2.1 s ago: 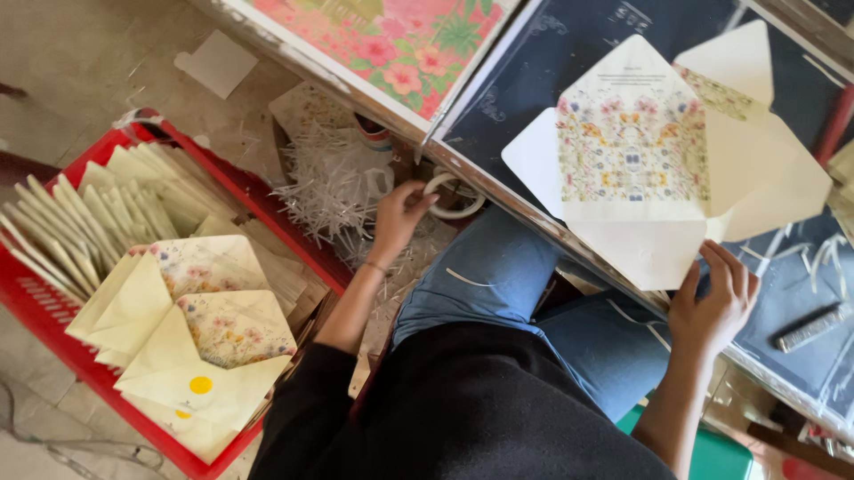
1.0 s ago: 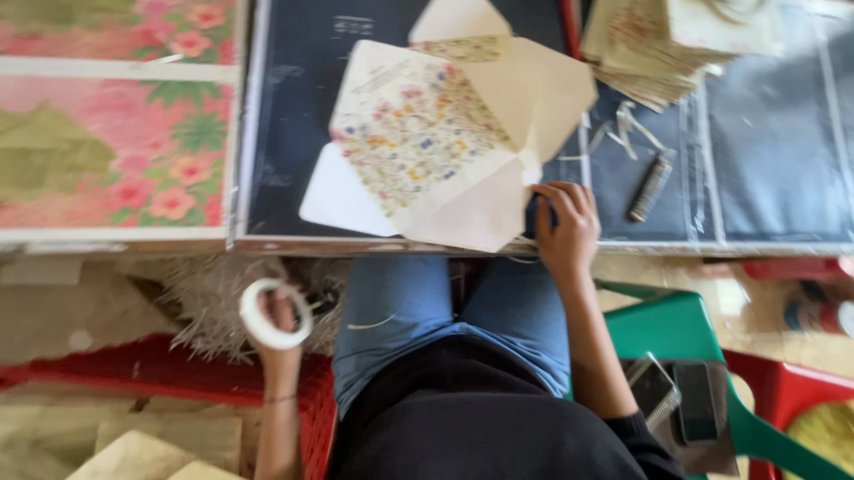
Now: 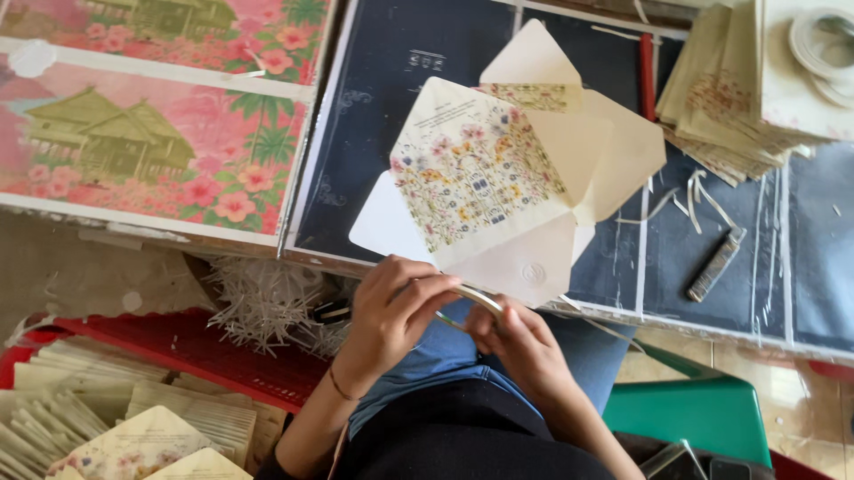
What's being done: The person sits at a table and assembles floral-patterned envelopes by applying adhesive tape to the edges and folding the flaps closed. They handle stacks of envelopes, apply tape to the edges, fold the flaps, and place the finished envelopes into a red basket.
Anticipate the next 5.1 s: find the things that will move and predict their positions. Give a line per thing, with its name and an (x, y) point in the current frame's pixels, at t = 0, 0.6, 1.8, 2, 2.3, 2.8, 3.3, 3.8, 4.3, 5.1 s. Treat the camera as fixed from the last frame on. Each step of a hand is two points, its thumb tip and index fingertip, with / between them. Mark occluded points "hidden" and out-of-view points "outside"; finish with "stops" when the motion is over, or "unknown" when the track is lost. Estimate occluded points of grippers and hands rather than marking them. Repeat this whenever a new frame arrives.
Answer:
white adhesive tape roll: (470, 307) (509, 339) (538, 305) (580, 356) (600, 355) (625, 292) (527, 280) (512, 279) (576, 248) (566, 264)
floral-lined cream envelope: (480, 184) (480, 184) (480, 184) (480, 184) (480, 184) (483, 179) (476, 156) (477, 155) (475, 157) (480, 150)
left hand: (456, 293)/(459, 277) (505, 342)/(508, 332) (530, 353)/(514, 311) (564, 367)/(570, 350) (550, 328)/(553, 324) (517, 275)/(502, 208) (434, 255)/(425, 232) (439, 272)/(422, 233) (439, 275)/(423, 233) (502, 247)/(491, 190)
right hand: (508, 312)/(480, 335) (521, 345)/(515, 367) (532, 343)/(525, 302) (593, 374)/(548, 279) (543, 334)/(551, 290) (570, 260)/(578, 250) (468, 267)/(473, 261) (457, 266)/(462, 262) (516, 238)/(525, 234) (516, 242)/(522, 239)

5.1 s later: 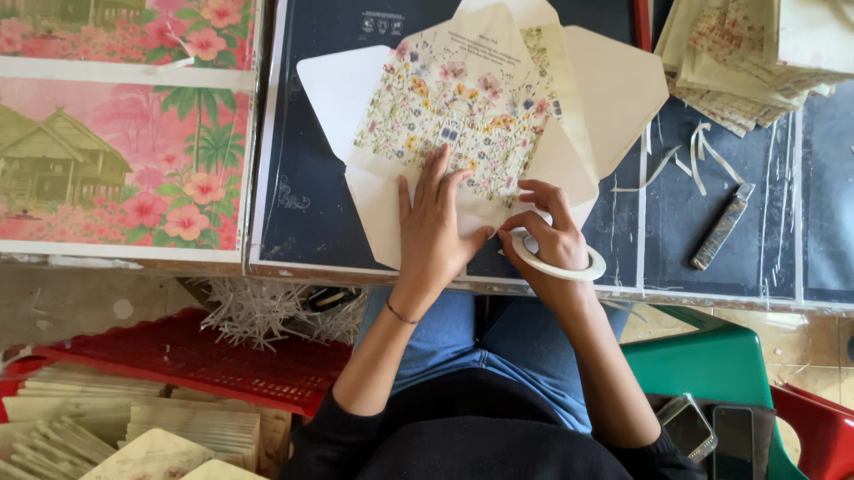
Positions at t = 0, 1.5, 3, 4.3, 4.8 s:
white adhesive tape roll: (558, 256) (550, 349) (477, 275) (557, 298) (742, 336)
floral-lined cream envelope: (454, 127) (412, 168) (408, 170) (401, 173) (344, 160)
left hand: (488, 235)/(469, 174) (370, 197)/(407, 171) (388, 227)/(400, 176) (382, 204)/(364, 151) (392, 233)/(395, 208)
right hand: (502, 231)/(508, 227) (501, 356)/(487, 344) (421, 261)/(423, 260) (505, 301)/(503, 281) (668, 288)/(696, 270)

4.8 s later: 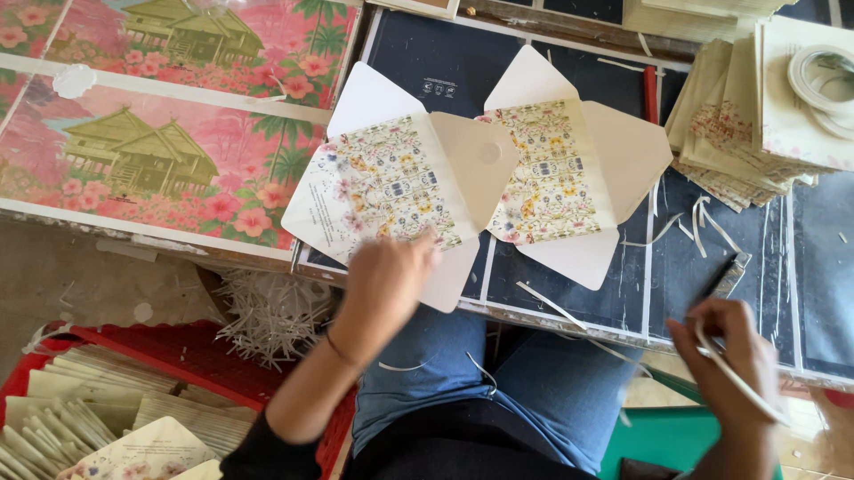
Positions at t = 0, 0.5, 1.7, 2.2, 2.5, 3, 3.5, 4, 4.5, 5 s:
white adhesive tape roll: (741, 381) (555, 332) (565, 247) (658, 293) (577, 285) (540, 283) (549, 208) (550, 246) (532, 344) (645, 363)
floral-lined cream envelope: (400, 184) (419, 174) (453, 247) (452, 250) (452, 244) (449, 246) (452, 245) (453, 245) (427, 270) (337, 212)
left hand: (430, 250)/(434, 230) (408, 158)/(394, 120) (389, 206)/(380, 188) (322, 231)/(280, 199) (383, 240)/(393, 218) (393, 232)/(395, 214) (396, 234)/(421, 119) (402, 233)/(436, 206) (456, 254)/(454, 215) (279, 199)/(276, 203)
right hand: (672, 332)/(698, 317) (495, 306)/(520, 277) (525, 222)/(533, 201) (626, 261)/(635, 228) (541, 243)/(545, 221) (504, 239)/(502, 235) (494, 222)/(502, 155) (504, 232)/(495, 173) (451, 338)/(454, 276) (604, 345)/(573, 342)

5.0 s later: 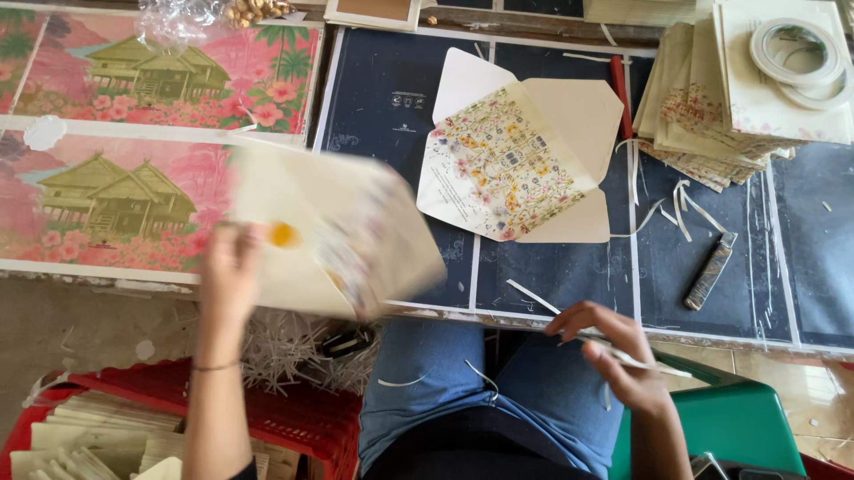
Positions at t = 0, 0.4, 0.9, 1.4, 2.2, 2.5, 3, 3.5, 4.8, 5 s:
white adhesive tape roll: (632, 360) (605, 367) (637, 375) (606, 231) (528, 222) (544, 231) (601, 200) (586, 208) (590, 207) (588, 196)
floral-lined cream envelope: (320, 233) (221, 208) stops
floral-lined cream envelope: (514, 160) (514, 160) (509, 200) (508, 296) (502, 285) (503, 283) (505, 287) (503, 299) (512, 302) (512, 304)
left hand: (257, 229)/(256, 232) (331, 154)/(289, 109) (509, 212)/(500, 161) (468, 328)/(472, 288) (461, 220)/(442, 208) (463, 224)/(442, 203) (462, 220)/(442, 202) (479, 214)/(470, 194) (509, 193)/(527, 167) (513, 190)/(523, 163)
right hand: (589, 346)/(562, 344) (542, 330)/(527, 332) (571, 347)/(564, 321) (527, 216)/(525, 206) (474, 218)/(476, 211) (489, 207)/(487, 192) (547, 190)/(550, 185) (539, 196)/(543, 192) (539, 199)/(541, 179) (535, 197)/(537, 177)

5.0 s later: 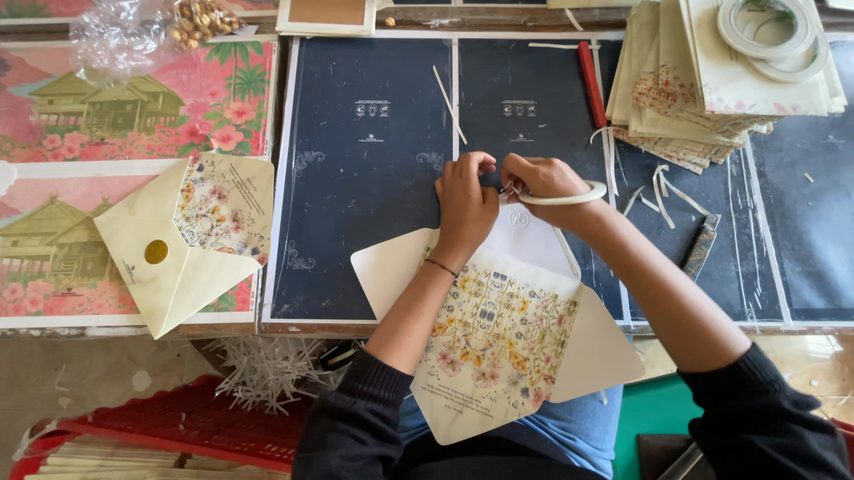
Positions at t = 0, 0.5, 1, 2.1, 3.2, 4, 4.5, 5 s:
white adhesive tape roll: (562, 193) (554, 187) (545, 182) (543, 202) (517, 215) (586, 247) (588, 237) (591, 228)
floral-lined cream envelope: (491, 316) (494, 316) (490, 323) (495, 318) (495, 312) (486, 293) stops
left hand: (485, 195)/(491, 167) (461, 200)/(483, 191) (476, 298)/(493, 271) (475, 299)/(488, 267) (473, 297)/(483, 266) (472, 275)/(469, 239) stops
right hand: (509, 198)/(508, 179) (505, 198)/(506, 180) (500, 201)/(504, 180) (491, 208)/(489, 187) (474, 235)/(468, 210) (543, 212)/(554, 209) (547, 198)/(552, 200) (537, 198)/(547, 201)

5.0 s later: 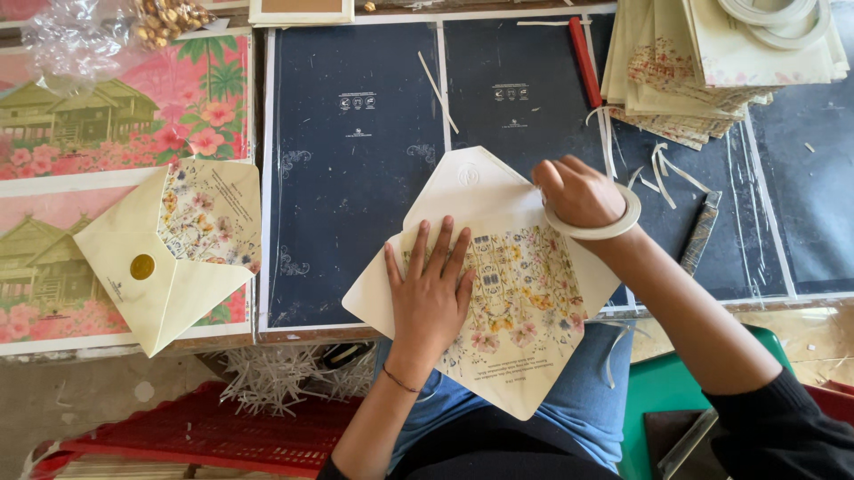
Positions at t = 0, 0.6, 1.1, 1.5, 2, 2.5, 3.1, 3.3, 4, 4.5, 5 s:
white adhesive tape roll: (592, 211) (624, 258) (613, 254) (642, 294) (620, 305) (598, 287) (630, 268) (626, 272) (588, 244) (596, 268) (600, 327)
floral-lined cream envelope: (492, 281) (489, 279) (490, 279) (492, 279) (492, 273) (484, 266) (484, 264) (482, 265) (484, 269) (487, 277) (482, 293)
left hand: (474, 271)/(470, 232) (403, 247)/(392, 221) (402, 245)/(405, 226) (388, 257)/(398, 248) (422, 295)/(413, 257) (426, 277)/(429, 240) (431, 305)/(437, 241) (441, 292)/(436, 240) (426, 255)/(442, 172) (482, 277)/(469, 232) (496, 290)/(493, 285)
right hand: (535, 183)/(545, 186) (578, 212)/(578, 198) (558, 228)/(572, 203) (591, 241)/(593, 224) (569, 264)/(575, 240) (534, 258)/(540, 244) (551, 308)/(549, 247) (546, 304)/(545, 244) (527, 233)/(528, 177) (522, 274)/(523, 210) (533, 344)/(508, 283)

